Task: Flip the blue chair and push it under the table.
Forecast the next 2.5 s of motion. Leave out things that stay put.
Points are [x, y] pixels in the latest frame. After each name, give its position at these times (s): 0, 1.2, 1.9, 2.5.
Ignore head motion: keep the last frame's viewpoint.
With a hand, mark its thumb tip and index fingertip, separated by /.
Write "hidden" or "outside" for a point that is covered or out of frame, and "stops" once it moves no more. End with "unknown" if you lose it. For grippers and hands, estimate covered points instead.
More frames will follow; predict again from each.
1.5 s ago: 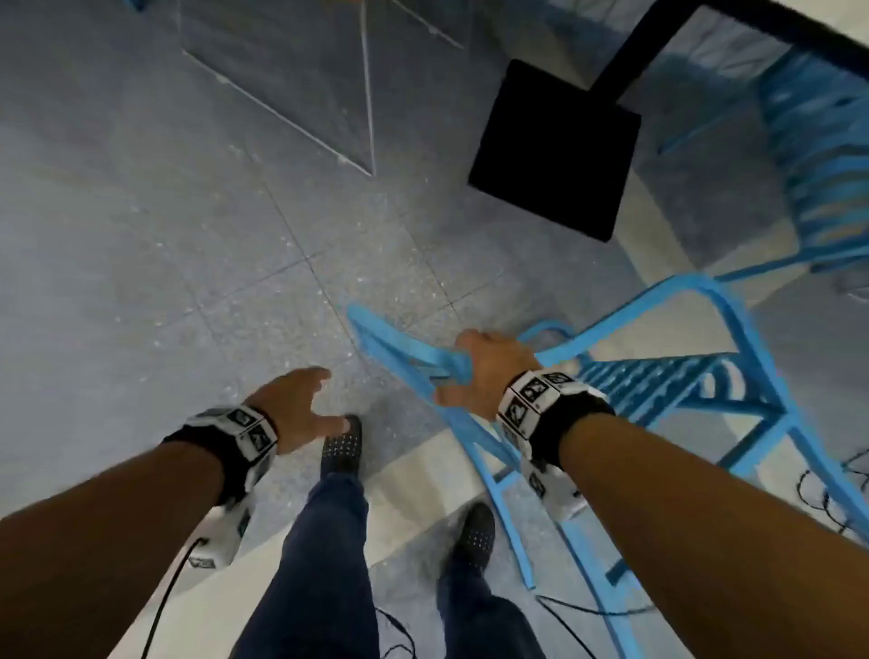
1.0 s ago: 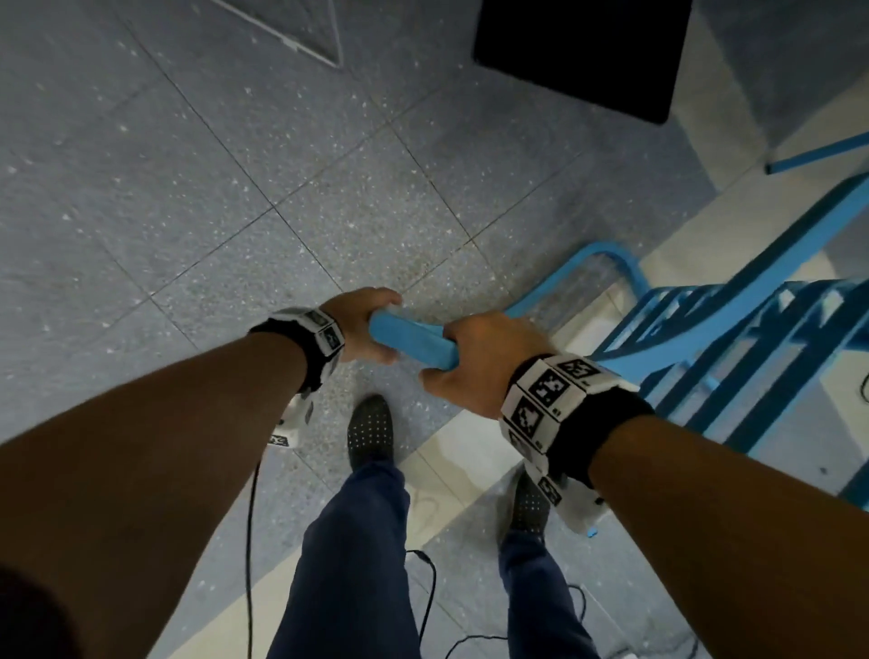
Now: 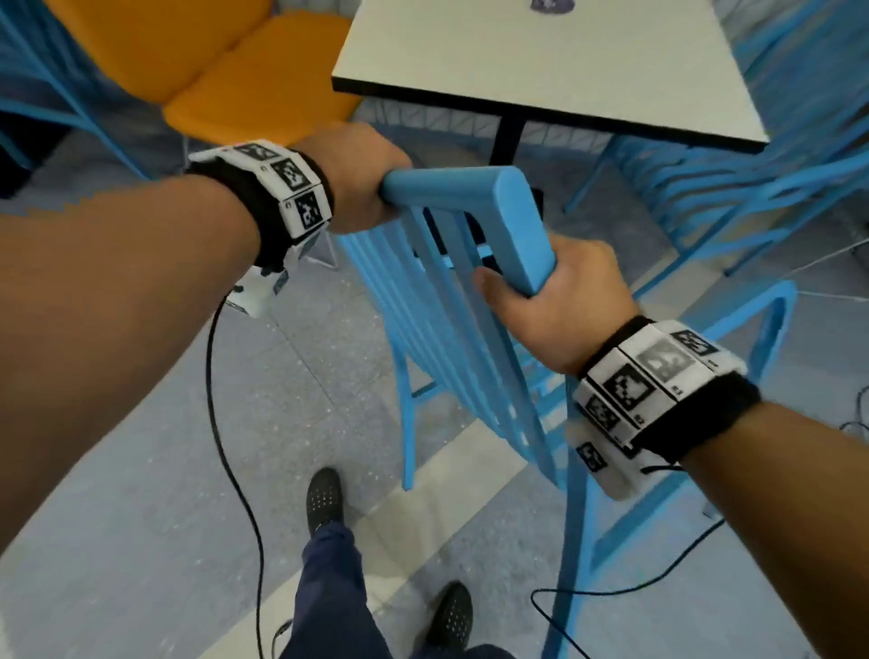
blue slatted armchair: [530, 367] [519, 426] [486, 465] [546, 310]
left hand: [395, 210]/[392, 203] [393, 444]/[391, 395] [423, 605]/[371, 518] [537, 377]/[452, 356]
right hand: [475, 268]/[529, 296] [608, 497]/[617, 496] [544, 647]/[594, 613] [617, 387]/[664, 394]

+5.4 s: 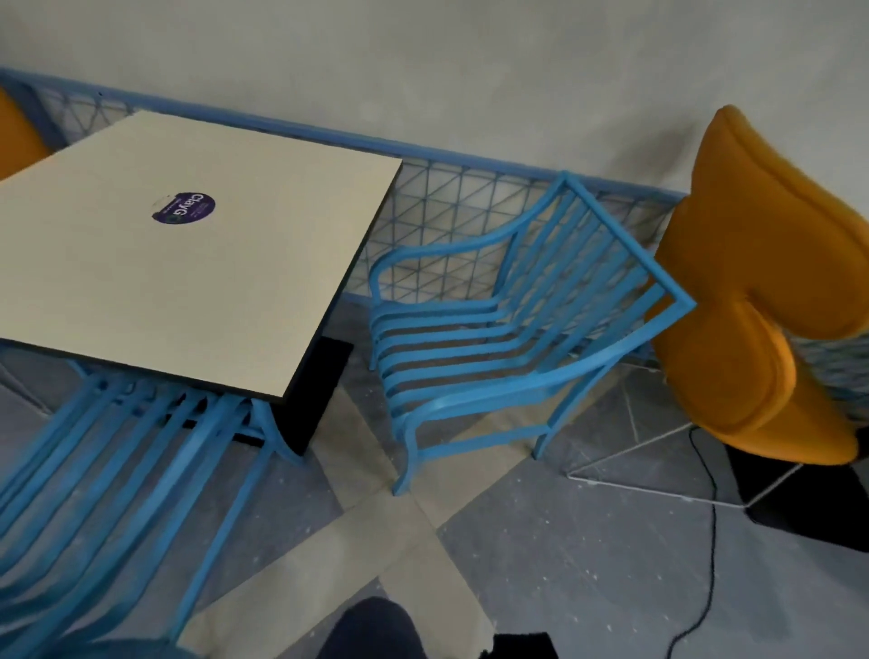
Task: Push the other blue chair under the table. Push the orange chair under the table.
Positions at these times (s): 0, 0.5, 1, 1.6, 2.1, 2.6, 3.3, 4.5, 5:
blue slatted armchair: [509, 333] [509, 333] [517, 334] [506, 361] [491, 369] [457, 348] [454, 339] [456, 329] [456, 329]

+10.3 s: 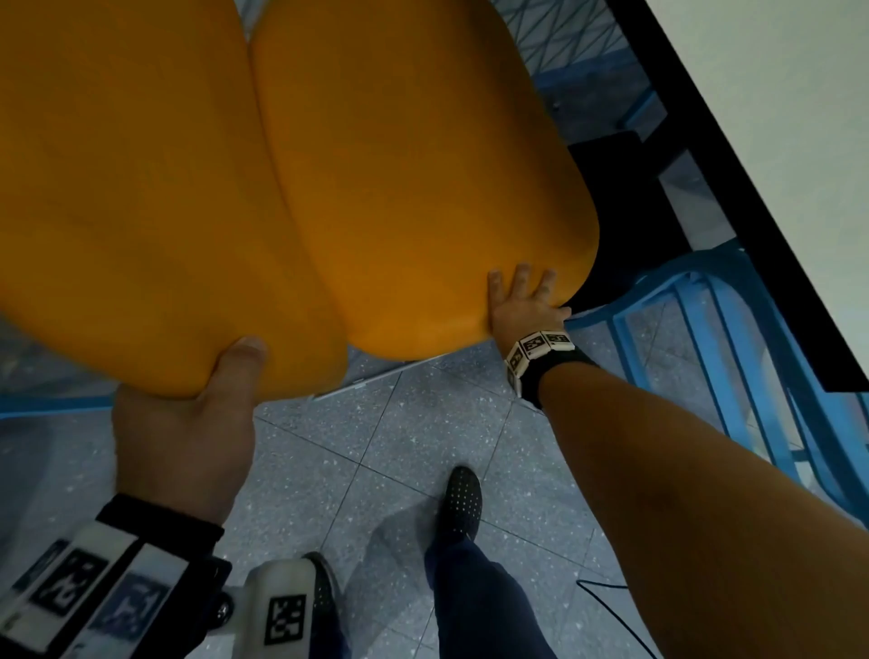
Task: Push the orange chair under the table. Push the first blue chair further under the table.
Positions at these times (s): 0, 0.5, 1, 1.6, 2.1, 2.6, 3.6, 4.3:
orange padded chair: [299, 204] [278, 175] [279, 166] stops
left hand: [248, 334]/[212, 299] [298, 374]/[269, 348] unknown
right hand: [515, 338]/[496, 272] [462, 382]/[466, 362] unknown

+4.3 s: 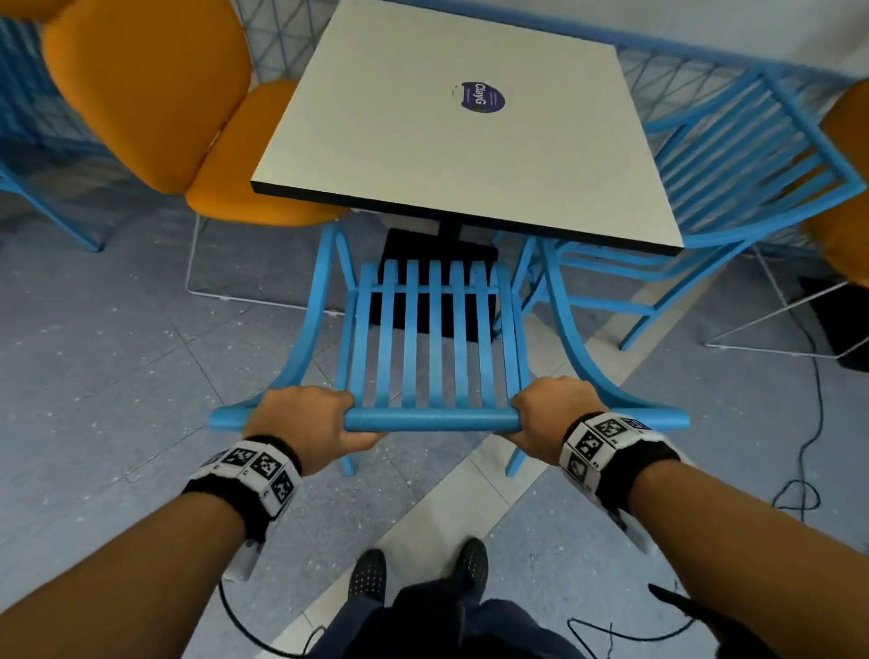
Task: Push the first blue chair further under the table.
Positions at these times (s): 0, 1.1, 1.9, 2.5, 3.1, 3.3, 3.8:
blue slatted armchair: [434, 353] [463, 316] [441, 314] [436, 306] [436, 307] [432, 306] [431, 296]
left hand: [395, 439]/[344, 430] [502, 354]/[484, 356] [427, 328]/[411, 329] [399, 293]/[385, 291] [388, 296]/[376, 294] [379, 292]/[368, 290] [383, 300]/[367, 290]
right hand: [491, 423]/[526, 421] [600, 353]/[630, 354] [531, 330]/[559, 328] [503, 303]/[529, 302] [493, 311]/[517, 315] [482, 311]/[505, 314] [481, 317]/[501, 313]

